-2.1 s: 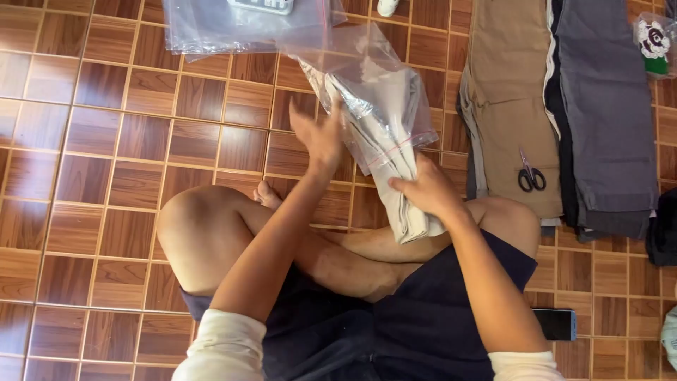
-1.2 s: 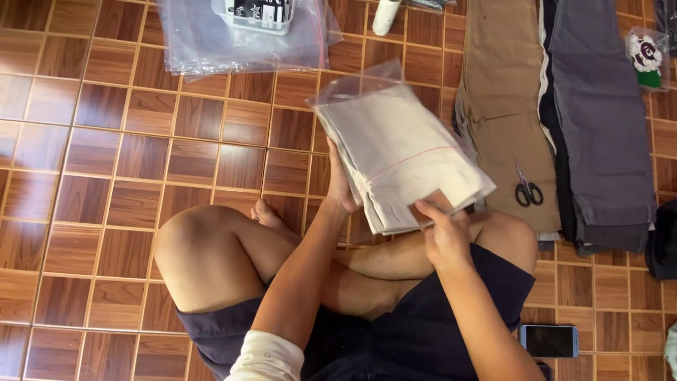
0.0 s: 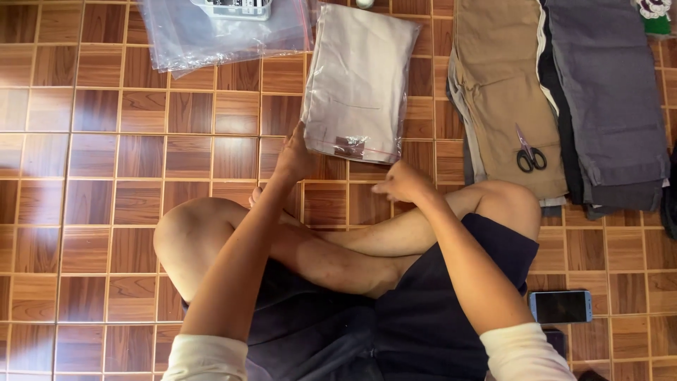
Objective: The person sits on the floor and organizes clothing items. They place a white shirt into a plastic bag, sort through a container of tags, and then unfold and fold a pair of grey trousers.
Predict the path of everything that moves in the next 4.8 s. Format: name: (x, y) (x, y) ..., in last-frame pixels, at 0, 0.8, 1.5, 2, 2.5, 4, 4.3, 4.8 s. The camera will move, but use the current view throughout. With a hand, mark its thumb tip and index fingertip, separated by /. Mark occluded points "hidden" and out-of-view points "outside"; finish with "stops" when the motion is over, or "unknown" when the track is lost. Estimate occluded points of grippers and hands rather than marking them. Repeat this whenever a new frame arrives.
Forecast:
folded white garment: (358, 85) (372, 85) (363, 124) (348, 119) (374, 41) (363, 93) stops
clear plastic zip bag: (358, 85) (372, 83) (366, 118) (352, 114) (374, 41) (363, 93) stops
left hand: (310, 162)/(301, 125) (314, 115)/(317, 104) (306, 41)/(305, 65) (287, 81)/(288, 31) (283, 14)/(255, 17) (328, 170)/(321, 149) (325, 165)/(317, 145) (315, 163)/(312, 150)
right hand: (373, 191)/(385, 194) (435, 123)/(433, 108) (474, 65)/(482, 46) (431, 107)/(433, 79) outside (392, 171)/(401, 137) (395, 165)/(410, 132) (401, 163)/(406, 144)

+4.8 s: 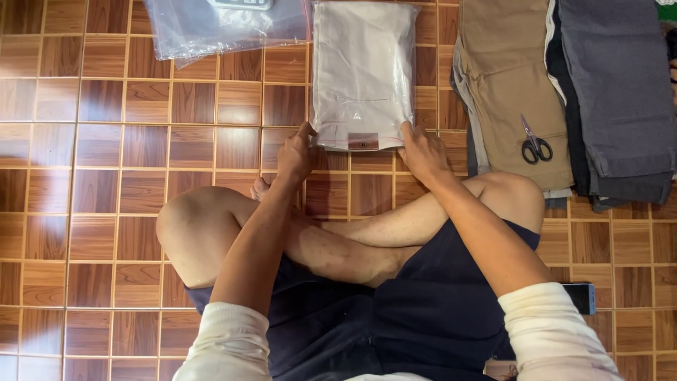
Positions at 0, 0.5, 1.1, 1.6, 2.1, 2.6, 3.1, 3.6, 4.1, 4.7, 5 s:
left hand: (315, 151)/(312, 137) (326, 154)/(329, 139) (319, 156)/(312, 141) (332, 150)/(332, 149) (334, 147)/(332, 150) (319, 156)/(319, 142) (315, 155)/(321, 142) (318, 155)/(322, 151) (334, 166)/(347, 145) (329, 138)/(316, 125) (337, 156)/(315, 138)
right hand: (401, 150)/(406, 131) (397, 155)/(395, 133) (403, 148)/(416, 126) (393, 152)/(389, 137) (398, 148)/(394, 134) (399, 157)/(403, 135) (408, 151)/(404, 133) (415, 152)/(409, 136) (391, 180)/(377, 148) (392, 150)/(385, 145) (391, 149)/(413, 116)

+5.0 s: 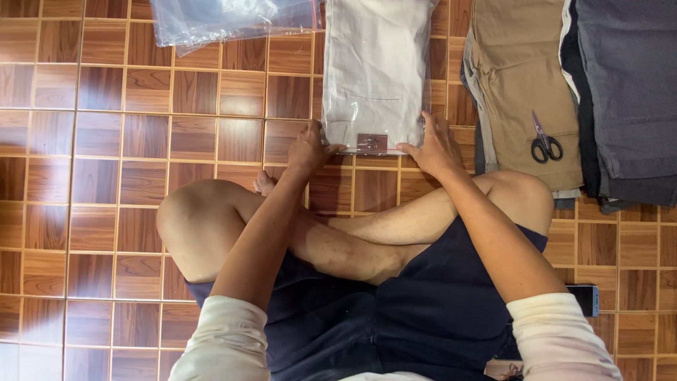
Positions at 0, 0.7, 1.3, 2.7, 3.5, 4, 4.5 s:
left hand: (342, 151)/(320, 132) (346, 146)/(326, 139) (340, 148)/(331, 143) (353, 140)/(337, 132) (352, 143)/(342, 138) (351, 133)/(341, 135) (356, 139)/(352, 101)
right hand: (398, 146)/(423, 112) (406, 145)/(427, 122) (412, 138)/(423, 123) (402, 142)/(412, 127) (403, 142)/(414, 129) (403, 151)/(411, 142) (393, 144)/(420, 90)

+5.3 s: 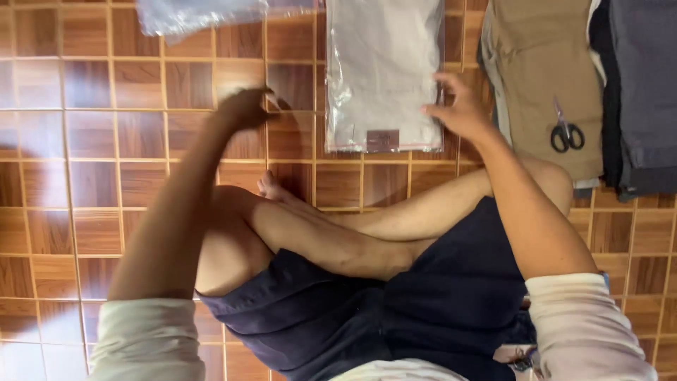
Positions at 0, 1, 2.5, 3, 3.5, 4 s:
clear plastic container of tags: hidden outside (242, 70) (248, 72) (258, 74) (251, 73)
left hand: (284, 120)/(276, 95) outside (253, 99)/(245, 71) (258, 97)/(237, 67) (267, 98)/(261, 108) (268, 87)/(255, 96)
right hand: (422, 112)/(435, 77) (421, 98)/(438, 94) (268, 112)/(289, 80) (263, 104)/(276, 90) (287, 102)/(295, 87) (264, 125)/(269, 112)

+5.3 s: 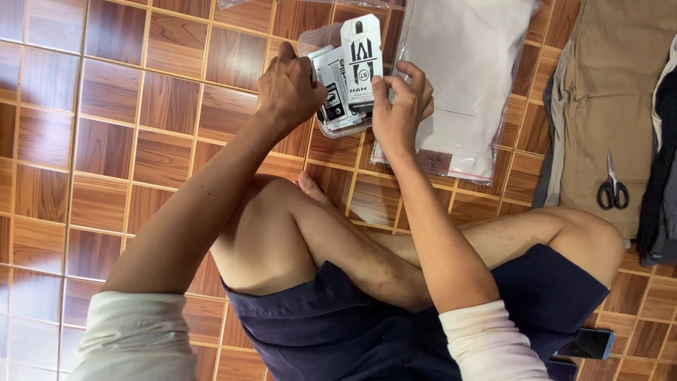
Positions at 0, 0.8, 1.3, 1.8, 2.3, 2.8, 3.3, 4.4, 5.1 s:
left hand: (316, 85)/(305, 83) (322, 79)/(308, 80) (321, 82)/(309, 79) (320, 83)/(308, 80) (320, 84)/(308, 82) (320, 84)/(307, 83) (326, 81)/(324, 86) (323, 108)/(332, 96) (324, 103)/(318, 95)
right hand: (375, 82)/(376, 89) (346, 105)/(350, 92) (352, 108)/(362, 91) (344, 109)/(358, 95) (355, 91)/(368, 86) (336, 101)/(353, 86) (345, 102)/(354, 102) (355, 94)/(368, 93) (350, 91)/(362, 90)

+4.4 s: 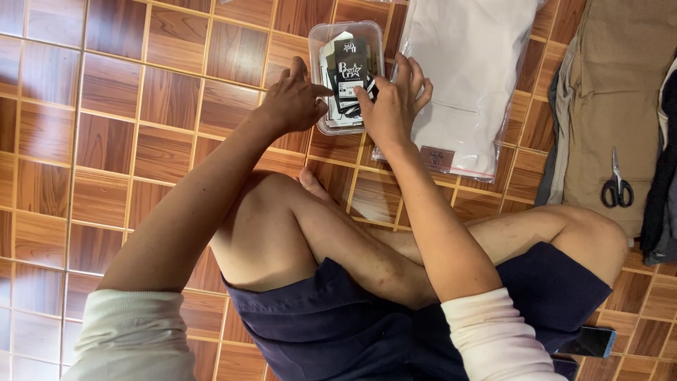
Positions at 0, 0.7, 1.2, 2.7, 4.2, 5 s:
left hand: (325, 104)/(334, 92) (326, 99)/(320, 91) (338, 79)/(321, 92) (339, 75)/(313, 88) stops
right hand: (357, 90)/(371, 90) (353, 87)/(365, 86) (357, 96)/(364, 81) (353, 111)/(362, 98) (344, 112)/(345, 109) (358, 113)/(363, 104)

